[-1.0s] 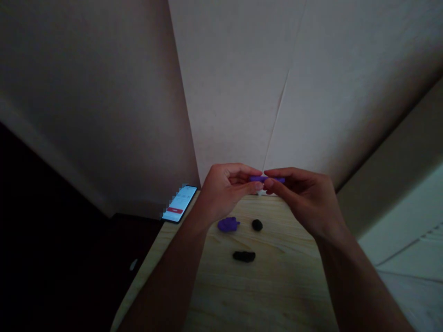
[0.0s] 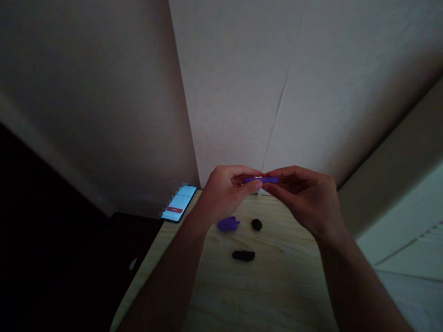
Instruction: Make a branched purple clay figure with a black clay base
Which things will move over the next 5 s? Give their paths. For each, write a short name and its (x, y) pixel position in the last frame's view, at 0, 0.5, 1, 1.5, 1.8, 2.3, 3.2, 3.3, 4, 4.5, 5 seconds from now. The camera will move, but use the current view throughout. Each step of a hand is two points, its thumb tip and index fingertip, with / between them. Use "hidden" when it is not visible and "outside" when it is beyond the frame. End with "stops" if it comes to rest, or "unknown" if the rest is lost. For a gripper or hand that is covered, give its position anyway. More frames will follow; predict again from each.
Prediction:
thin purple clay stick: (262, 180) (253, 188) (254, 221) (250, 230) (250, 232) (248, 235) (246, 237) (247, 237) (228, 212) (218, 212) (223, 214)
left hand: (264, 182)/(265, 176) (267, 189)/(267, 186) (264, 220)/(264, 227) (258, 230)/(259, 227) (260, 231)/(260, 228) (257, 231)/(259, 236) (258, 235)/(259, 239) (259, 236)/(260, 237) (228, 212)/(229, 204) (224, 219)/(223, 212) (230, 225)/(227, 213)
right hand: (262, 185)/(266, 178) (259, 192)/(264, 188) (263, 227)/(261, 223) (258, 232)/(256, 225) (259, 234)/(258, 228) (256, 236)/(257, 233) (259, 234)/(258, 236) (260, 234)/(257, 236) (263, 230)/(257, 235) (242, 224)/(236, 214) (239, 226)/(230, 226)

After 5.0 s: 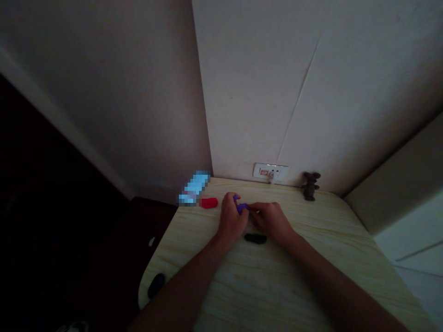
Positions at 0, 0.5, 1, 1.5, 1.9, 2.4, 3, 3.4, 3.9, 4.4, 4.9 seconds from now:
thin purple clay stick: (235, 199) (234, 200) (236, 199) (244, 193) (247, 198) (250, 198) (250, 201) (251, 200) (252, 199) stops
small purple clay bit: hidden hidden (262, 192) (250, 196) hidden hidden hidden hidden hidden hidden hidden
left hand: (242, 210)/(239, 199) (242, 208)/(238, 199) (240, 203)/(241, 197) (245, 192)/(244, 192) (250, 193)/(248, 190) (254, 198)/(251, 192) (251, 192)/(251, 195) (250, 193)/(252, 199) (250, 194)/(248, 192) (251, 196)/(248, 189) (252, 195)/(250, 196)
right hand: (251, 211)/(242, 211) (249, 209)/(246, 213) (256, 191)/(258, 188) (248, 196)/(249, 197) (247, 199)/(251, 198) (250, 197)/(251, 199) (248, 200)/(252, 202) (251, 193)/(254, 202) (252, 194)/(252, 199) (249, 198)/(248, 200) (250, 198)/(251, 201)

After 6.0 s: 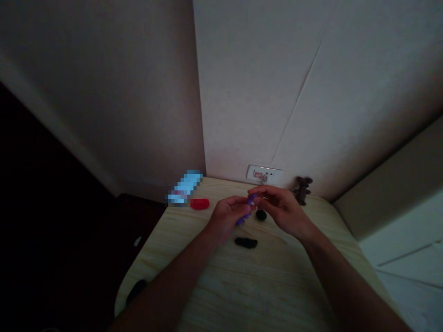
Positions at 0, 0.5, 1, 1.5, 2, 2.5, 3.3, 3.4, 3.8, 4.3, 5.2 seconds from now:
right hand: (251, 200)/(248, 195) (251, 205)/(249, 201) (251, 204)/(248, 205) (252, 206)/(249, 206) (251, 203)/(252, 208) (246, 203)/(250, 206) (248, 207)/(245, 199) (247, 209)/(246, 201) (251, 204)/(252, 202) (250, 204)/(248, 204) (249, 205)/(247, 203)

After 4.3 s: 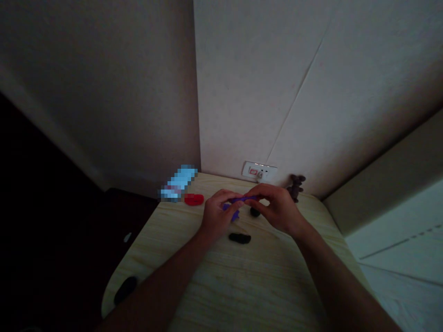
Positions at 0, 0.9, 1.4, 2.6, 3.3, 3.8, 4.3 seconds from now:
thin purple clay stick: (242, 198) (243, 198) (247, 198) (252, 208) (247, 206) (243, 196) (243, 200)
left hand: (243, 201)/(243, 197) (246, 201)/(240, 196) (244, 199)/(241, 196) (241, 210)/(241, 209) (242, 202)/(238, 207) (244, 199)/(244, 195) (245, 201)/(245, 199)
right hand: (246, 201)/(243, 200) (244, 201)/(242, 199) (245, 202)/(241, 199) (246, 216)/(246, 209) (241, 216)/(242, 207) (244, 199)/(244, 192) (244, 201)/(243, 199)

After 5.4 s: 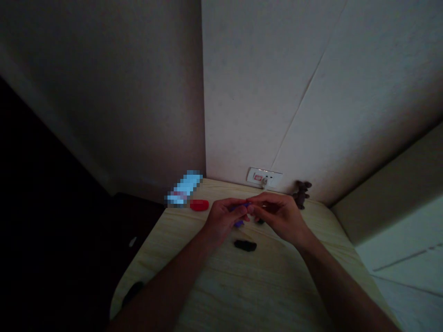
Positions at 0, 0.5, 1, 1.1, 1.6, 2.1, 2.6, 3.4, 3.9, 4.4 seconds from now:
thin purple clay stick: (246, 206) (248, 210) (247, 208) (245, 207) (238, 207) (238, 209) (246, 223) (246, 224) (250, 219) (250, 222)
left hand: (249, 208)/(248, 203) (247, 208)/(247, 210) (248, 207)/(246, 208) (248, 208)/(245, 208) (247, 211)/(244, 205) (249, 213)/(245, 205) (259, 231)/(254, 223) (261, 234)/(255, 226) (259, 224)/(253, 215) (260, 228)/(252, 222)
right hand: (248, 212)/(244, 203) (247, 217)/(242, 211) (245, 214)/(242, 208) (245, 212)/(243, 208) (247, 211)/(246, 207) (245, 207)/(242, 206) (259, 232)/(252, 219) (260, 226)/(253, 218) (258, 227)/(257, 221) (263, 224)/(259, 225)

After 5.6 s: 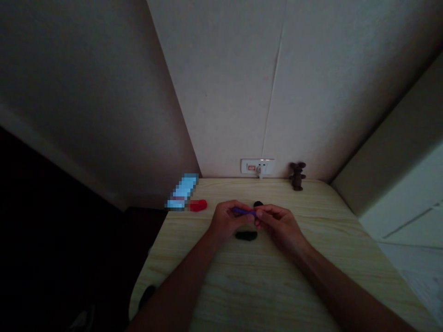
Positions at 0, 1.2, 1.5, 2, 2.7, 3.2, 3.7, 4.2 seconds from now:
thin purple clay stick: (244, 211) (244, 210) (245, 210) (245, 211) (246, 211) (248, 212) (251, 212) (257, 212)

